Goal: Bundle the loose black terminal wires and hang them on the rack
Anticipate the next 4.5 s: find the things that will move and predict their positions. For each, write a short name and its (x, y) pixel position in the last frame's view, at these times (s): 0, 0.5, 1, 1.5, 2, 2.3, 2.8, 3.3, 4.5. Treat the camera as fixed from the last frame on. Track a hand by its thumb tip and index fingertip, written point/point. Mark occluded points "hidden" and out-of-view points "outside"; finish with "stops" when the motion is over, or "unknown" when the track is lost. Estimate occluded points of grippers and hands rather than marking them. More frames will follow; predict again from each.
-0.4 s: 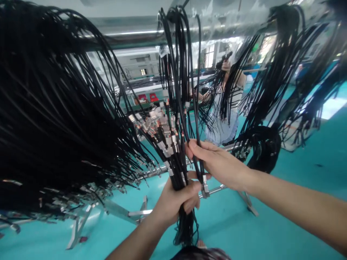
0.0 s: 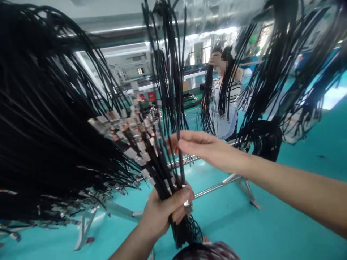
bundle of black terminal wires: (164, 184) (156, 186) (160, 183) (152, 189) (146, 191) (147, 192) (152, 187) (152, 185) (158, 186)
left hand: (191, 188)/(191, 200) (184, 189)/(185, 204) (184, 182)/(187, 190) (176, 188)/(178, 202) (171, 196)/(171, 215) (170, 195)/(172, 210) (174, 185)/(166, 208) (175, 190)/(176, 201) (184, 190)/(184, 196)
right hand: (179, 136)/(175, 143) (186, 147)/(189, 149) (188, 162)/(189, 166) (181, 139)/(184, 139) (181, 144)/(183, 146) (172, 159)/(172, 158) (175, 178)/(175, 167) (176, 134)/(181, 132) (179, 165)/(182, 166)

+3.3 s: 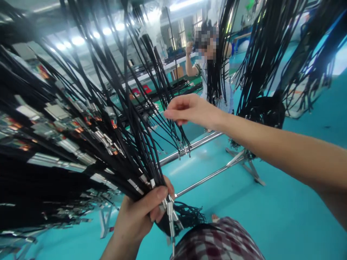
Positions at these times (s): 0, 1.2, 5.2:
bundle of black terminal wires: (141, 184) (149, 184) outside
left hand: (165, 186)/(170, 196) (174, 186)/(179, 190) outside
right hand: (162, 126)/(170, 124) (162, 162)/(169, 161) unknown

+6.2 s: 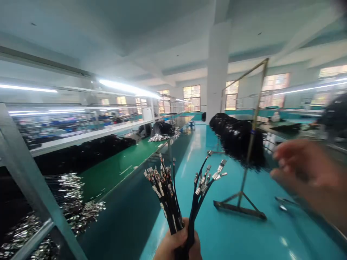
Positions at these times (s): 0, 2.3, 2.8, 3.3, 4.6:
bundle of black terminal wires: (180, 224) (142, 142) (141, 144) hidden (140, 154)
small roll of clear stretch film: hidden (113, 130) (113, 130) (113, 130) (144, 155)
left hand: (184, 226)/(185, 241) (129, 148)/(127, 152) (138, 145)/(143, 151) (131, 148)/(133, 149) (139, 154)/(140, 155)
right hand: (257, 167)/(261, 152) (153, 133)/(154, 136) (143, 136)/(144, 139) (136, 137)/(138, 139) (143, 153)/(145, 155)

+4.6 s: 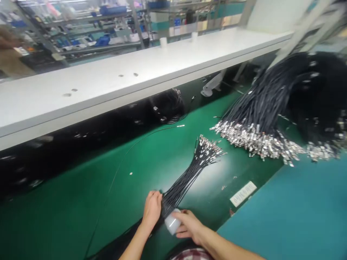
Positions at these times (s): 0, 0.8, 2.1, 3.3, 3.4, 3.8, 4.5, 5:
bundle of black terminal wires: (163, 208) (152, 229) outside (169, 218) (173, 221) (165, 238) (164, 236) (162, 250)
small roll of clear stretch film: (173, 222) (176, 230) (173, 234) (167, 209) (176, 218) (193, 233) (164, 209) (190, 236)
left hand: (161, 195)/(163, 202) (171, 207)/(167, 212) (174, 221)/(171, 226) (171, 218)/(169, 213) (182, 229)/(177, 221) (180, 210)/(179, 231) (163, 208)/(168, 208) (180, 215)/(181, 225)
right hand: (173, 213)/(177, 215) (174, 225)/(175, 220) (169, 238)/(174, 233) (185, 209)/(179, 215) (186, 207)/(178, 215) (186, 230)/(185, 224) (183, 206)/(174, 204) (183, 233)/(181, 228)

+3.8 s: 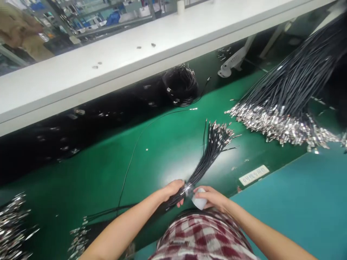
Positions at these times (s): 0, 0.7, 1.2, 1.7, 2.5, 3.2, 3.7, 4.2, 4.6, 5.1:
bundle of black terminal wires: (176, 196) (176, 192) (174, 204) (177, 214) (180, 204) (167, 192) outside stops
small roll of clear stretch film: (200, 199) (174, 178) (196, 201) (197, 202) (198, 203) (211, 187) (183, 182) (174, 192) (177, 194) (173, 194)
left hand: (188, 181)/(187, 196) (174, 176)/(178, 177) (188, 185)/(189, 193) (191, 196)/(193, 207) (194, 180)/(195, 190) (186, 185)/(182, 182) (185, 189)/(190, 174) (174, 197)/(187, 188) (172, 200)/(174, 187) (163, 197)/(173, 189)
right hand: (193, 196)/(192, 193) (192, 176)/(184, 176) (191, 197)/(188, 195) (192, 210)/(184, 182) (193, 193)/(193, 197) (205, 181)/(203, 183) (193, 166)/(193, 165) (173, 182)/(170, 177) (176, 175)/(174, 170) (171, 182)/(175, 182)

